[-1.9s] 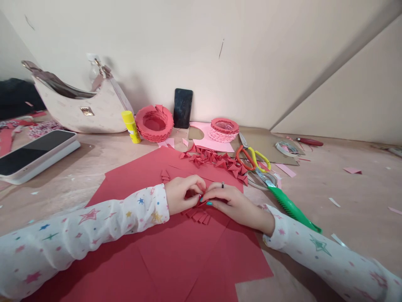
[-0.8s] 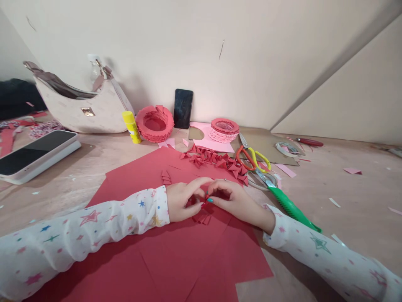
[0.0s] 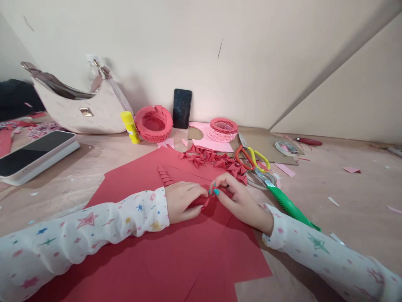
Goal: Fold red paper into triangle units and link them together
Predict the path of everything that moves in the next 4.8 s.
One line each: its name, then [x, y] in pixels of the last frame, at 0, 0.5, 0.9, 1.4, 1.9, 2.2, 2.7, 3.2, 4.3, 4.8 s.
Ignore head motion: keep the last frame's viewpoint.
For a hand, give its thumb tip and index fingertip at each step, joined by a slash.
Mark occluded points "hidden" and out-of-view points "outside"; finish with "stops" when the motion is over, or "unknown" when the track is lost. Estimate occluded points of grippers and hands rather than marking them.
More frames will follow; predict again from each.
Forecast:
right hand: [217, 191]/[214, 189] [217, 203]/[212, 204] [217, 204]/[210, 204] [216, 207]/[208, 205] [217, 206]/[205, 203] [217, 206]/[205, 203] [217, 199]/[210, 197] [217, 202]/[210, 202] stops

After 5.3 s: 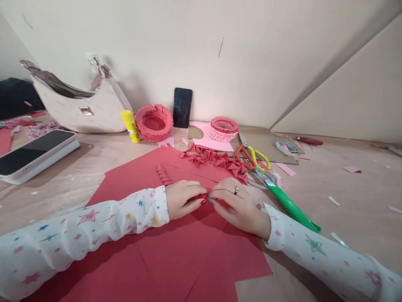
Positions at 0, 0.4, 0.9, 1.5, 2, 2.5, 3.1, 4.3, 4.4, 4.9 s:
folded red paper triangle: hidden hidden hidden [243, 179] [241, 178] [225, 185] [213, 194] [207, 199] stops
right hand: [216, 201]/[210, 199] [216, 203]/[210, 202] [219, 201]/[213, 201] [217, 202]/[208, 201] [245, 177]/[246, 178] [232, 183]/[223, 185] [222, 190]/[211, 191] [219, 208]/[210, 203] [218, 207]/[209, 203] [220, 202]/[214, 202]

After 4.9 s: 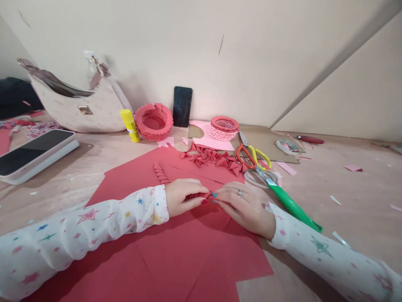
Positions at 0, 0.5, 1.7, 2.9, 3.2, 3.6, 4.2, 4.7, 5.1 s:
folded red paper triangle: hidden hidden [231, 168] [223, 177] [225, 178] [223, 182] [222, 183] [219, 179] [213, 195]
right hand: [221, 201]/[215, 200] [221, 202]/[213, 200] [235, 171]/[228, 163] [227, 183]/[219, 168] [229, 179]/[220, 173] [227, 179]/[217, 174] [229, 179]/[218, 179] [226, 179]/[215, 173] [227, 194]/[216, 191]

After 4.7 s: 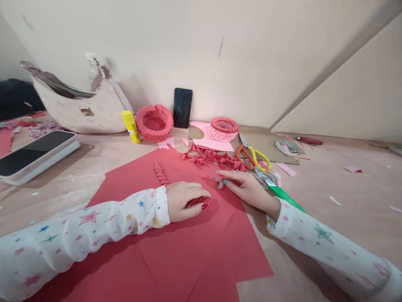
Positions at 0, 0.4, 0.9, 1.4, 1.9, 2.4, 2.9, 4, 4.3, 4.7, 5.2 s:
folded red paper triangle: [220, 180] [214, 197] [209, 198] [208, 200] [213, 196] [212, 199] stops
right hand: [227, 181]/[216, 175] [228, 196]/[217, 193] [223, 205]/[214, 202] [221, 208]/[211, 204] [220, 201]/[217, 197] [221, 202]/[217, 204] [219, 203]/[213, 203] [220, 205]/[212, 202] [221, 203]/[212, 199] [220, 203]/[213, 202] [219, 203]/[213, 203]

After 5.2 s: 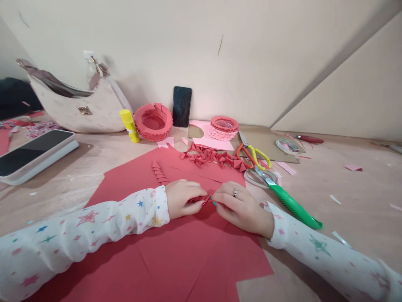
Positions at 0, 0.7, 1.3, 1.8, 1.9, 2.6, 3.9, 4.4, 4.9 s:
chain of linked red paper triangles: [190, 200] [190, 201] [190, 200] [191, 202] [191, 202] [190, 202] [191, 203] [191, 201] [169, 181]
folded red paper triangle: hidden hidden hidden hidden [232, 166] [219, 171] [212, 199] stops
right hand: [219, 203]/[212, 202] [219, 204]/[213, 200] [220, 206]/[212, 204] [230, 177]/[225, 168] [237, 169]/[233, 159] [230, 176]/[222, 174] [219, 197]/[214, 197] [218, 197]/[207, 190] [221, 193]/[208, 188]

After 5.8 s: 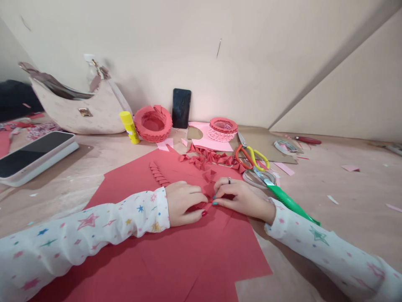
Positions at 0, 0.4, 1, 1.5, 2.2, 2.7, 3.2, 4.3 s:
folded red paper triangle: [210, 201] [210, 197] [213, 199] [213, 196] [212, 193] [209, 204] [206, 204] [207, 201]
right hand: [216, 200]/[218, 203] [217, 197]/[207, 193] [220, 195]/[212, 197] [218, 192]/[215, 195] [220, 190]/[213, 190] [219, 208]/[212, 206] [219, 212]/[209, 208] [220, 207]/[212, 206]

